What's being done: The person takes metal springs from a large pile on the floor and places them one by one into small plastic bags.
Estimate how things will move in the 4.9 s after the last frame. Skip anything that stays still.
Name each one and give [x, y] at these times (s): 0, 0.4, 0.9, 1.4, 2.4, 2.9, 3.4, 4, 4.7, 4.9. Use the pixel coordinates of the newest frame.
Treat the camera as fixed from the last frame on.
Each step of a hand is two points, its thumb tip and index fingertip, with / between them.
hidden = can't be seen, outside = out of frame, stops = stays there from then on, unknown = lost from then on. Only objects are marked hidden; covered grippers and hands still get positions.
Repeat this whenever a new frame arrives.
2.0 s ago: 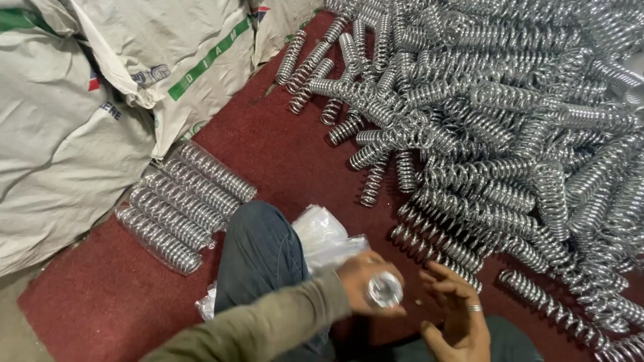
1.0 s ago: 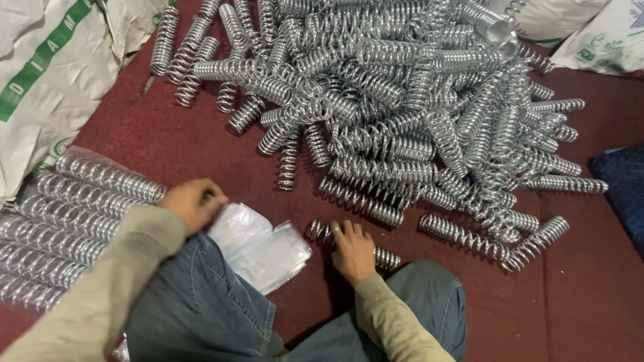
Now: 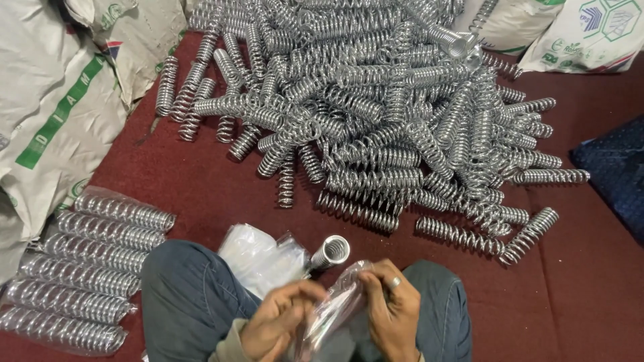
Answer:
chrome coil spring: [328, 254] [328, 254] [328, 254] [335, 253] [328, 296] [343, 311] [173, 183] [144, 195] [154, 188] [154, 188]
chrome coil spring: [374, 180] [374, 180] [374, 180] [374, 180] [374, 180] [374, 180] [374, 180] [385, 178] [338, 243] [342, 238]
small clear plastic bag: [332, 310] [340, 339] [346, 309] [334, 256] [328, 296] [343, 311] [174, 183] [144, 195] [154, 188] [154, 188]
small clear plastic bag: hidden hidden hidden hidden hidden hidden hidden hidden [276, 217] [313, 230]
left hand: [303, 313]/[328, 298] [321, 325]/[346, 334] [319, 242]/[326, 247] [313, 248]/[311, 259] [351, 307]/[333, 261] [365, 318]/[361, 298] [209, 203]/[203, 172] [229, 215]/[214, 192] [261, 208]/[271, 197] [297, 220]/[295, 213]
right hand: [364, 272]/[356, 276] [344, 297]/[350, 305] [344, 237]/[348, 245] [324, 251]/[331, 251] [330, 279]/[325, 279] [354, 302]/[341, 269] [337, 333]/[339, 323] [372, 191]/[373, 168] [317, 250]/[334, 233] [320, 250]/[344, 213]

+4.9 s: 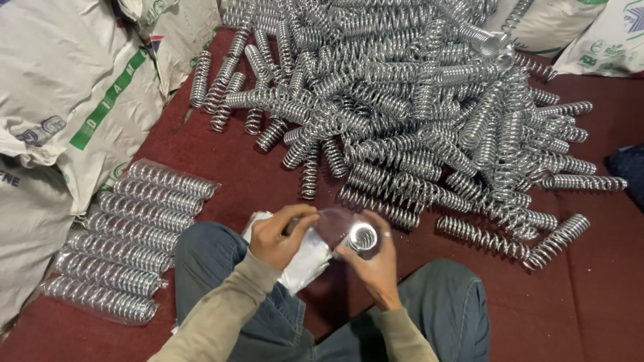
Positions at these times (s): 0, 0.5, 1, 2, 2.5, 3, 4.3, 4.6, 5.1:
chrome coil spring: [359, 239] [364, 234] [364, 234] [364, 234] [369, 251] [368, 237] [248, 171] [172, 163] [176, 163]
chrome coil spring: [379, 208] [379, 208] [379, 208] [379, 208] [379, 208] [379, 208] [379, 208] [370, 204] [360, 239]
small clear plastic bag: [330, 229] [351, 292] [367, 308] [380, 280] [363, 248] [368, 236] [248, 171] [172, 162] [176, 163]
left hand: [315, 218]/[313, 211] [360, 276]/[362, 273] [374, 293]/[376, 285] [355, 233]/[359, 239] [343, 245]/[336, 246] [364, 268]/[358, 238] [275, 201]/[272, 176] [216, 187]/[203, 171] [240, 185]/[235, 181]
right hand: [336, 249]/[362, 213] [389, 262]/[386, 263] [393, 261]/[398, 294] [383, 239]/[380, 240] [365, 254]/[364, 252] [364, 275]/[362, 251] [379, 267]/[379, 255] [367, 229]/[372, 216] [346, 247]/[351, 226]

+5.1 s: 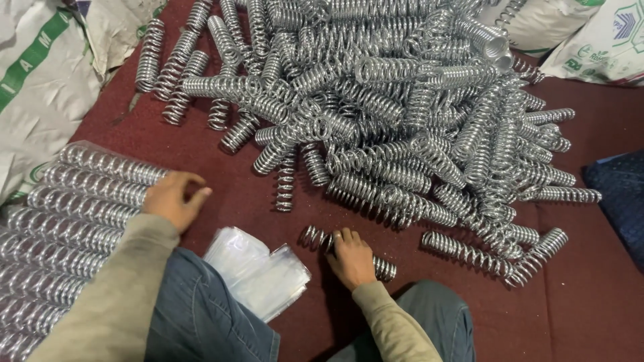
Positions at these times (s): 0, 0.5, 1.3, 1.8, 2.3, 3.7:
chrome coil spring: [347, 253] [335, 259] [352, 298] [352, 298] [352, 298] [337, 278]
small clear plastic bag: hidden [259, 264] [260, 267] hidden outside [341, 292]
left hand: [209, 190]/[202, 184] [255, 250]/[253, 244] [248, 241]/[253, 237] [326, 328]/[327, 313] [339, 361]/outside [336, 279]/[324, 247]
right hand: [330, 258]/[336, 236] [308, 264]/[333, 243] [347, 310]/[358, 297] [376, 325]/[373, 324] [373, 319]/[377, 337] [335, 288]/[340, 263]

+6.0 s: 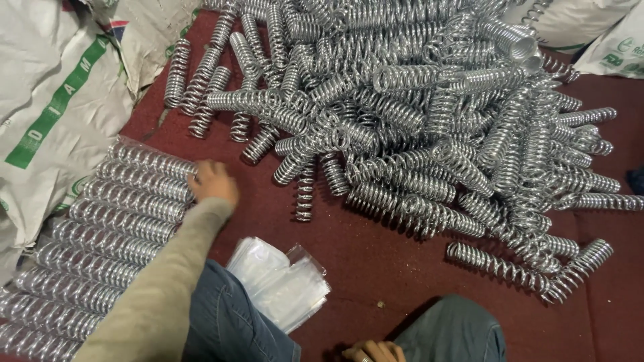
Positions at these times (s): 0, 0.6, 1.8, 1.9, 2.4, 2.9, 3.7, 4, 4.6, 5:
chrome coil spring: [156, 162] [159, 149] stops
chrome coil spring: [304, 193] [357, 227] [356, 283] [356, 283] [356, 283] [356, 283] [346, 252] [348, 251] [349, 253] [351, 264]
small clear plastic bag: [156, 162] [159, 149] stops
small clear plastic bag: hidden hidden outside outside outside [344, 347] [338, 278] [342, 263] [346, 256] [351, 264]
left hand: [232, 180]/[219, 166] [353, 223]/[349, 215] [312, 303]/[327, 306] [339, 328]/[350, 301] [344, 303]/[345, 313] [342, 256]/[342, 261] [325, 249]/[329, 260] [322, 247]/[325, 255] [324, 271]/[329, 231] [346, 270]/[339, 247]
right hand: [355, 346]/[344, 350] [335, 259]/[368, 226] [376, 306]/[363, 305] [369, 321]/[363, 309] [385, 313]/[378, 316] [367, 255]/[368, 260] [350, 245]/[354, 240] [347, 252]/[351, 248] [362, 264]/[364, 230] [380, 245]/[387, 251]

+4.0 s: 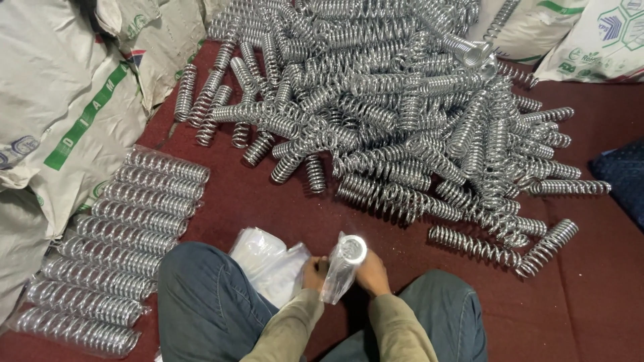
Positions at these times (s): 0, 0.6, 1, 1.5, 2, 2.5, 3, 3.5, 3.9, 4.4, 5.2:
chrome coil spring: [347, 255] [348, 253] [348, 259] [352, 235] [335, 308] [346, 330] [188, 157] [151, 175] [161, 175] stops
chrome coil spring: [475, 247] [475, 247] [475, 247] [475, 247] [475, 247] [475, 247] [475, 247] [476, 244] [417, 247] [351, 251] [327, 227]
small clear plastic bag: [342, 267] [344, 257] [348, 259] [352, 232] [333, 310] [344, 331] [188, 157] [151, 175] [161, 175] stops
small clear plastic bag: hidden hidden hidden hidden hidden hidden hidden hidden hidden [274, 249] [275, 221]
left hand: [324, 257]/[326, 265] [326, 276]/[328, 237] [347, 275]/[339, 253] [351, 270]/[340, 253] [356, 304]/[352, 266] [378, 339]/[378, 314] [229, 181]/[233, 159] [194, 198]/[184, 184] [267, 221]/[259, 210] [285, 252]/[277, 227] [258, 207]/[263, 202]
right hand: [346, 257]/[350, 254] [360, 265]/[361, 232] [373, 237]/[379, 242] [342, 284]/[348, 262] [344, 286]/[340, 280] [367, 317]/[350, 291] [413, 275]/[423, 269] [428, 250]/[443, 222] [377, 267]/[379, 237] [370, 257]/[360, 238] [320, 233]/[333, 204]

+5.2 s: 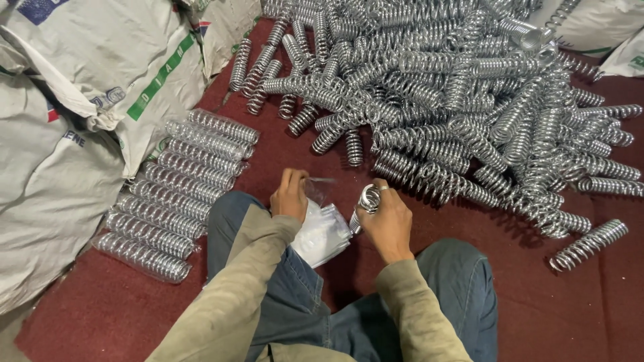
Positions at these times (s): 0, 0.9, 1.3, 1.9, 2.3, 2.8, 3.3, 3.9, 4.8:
chrome coil spring: [365, 206] [372, 209] [372, 209] [372, 209] [381, 201] [377, 210] [384, 242] [377, 249] [242, 119]
small clear plastic bag: [315, 196] [355, 272] [356, 304] [393, 236] [382, 208] [377, 211] [383, 252] [378, 256] [242, 119]
left hand: [300, 180]/[305, 176] [349, 216]/[364, 207] [356, 243]/[371, 274] [372, 185]/[374, 192] [359, 208]/[356, 215] [373, 233]/[364, 210] [393, 262]/[385, 227] [393, 269]/[393, 252] [300, 201]/[294, 194]
right hand: [358, 211]/[374, 185] [409, 219]/[404, 222] [393, 245]/[394, 257] [397, 185]/[394, 196] [377, 212]/[380, 214] [378, 237]/[378, 229] [388, 236]/[383, 229] [384, 254]/[381, 228] [455, 149]/[481, 129]

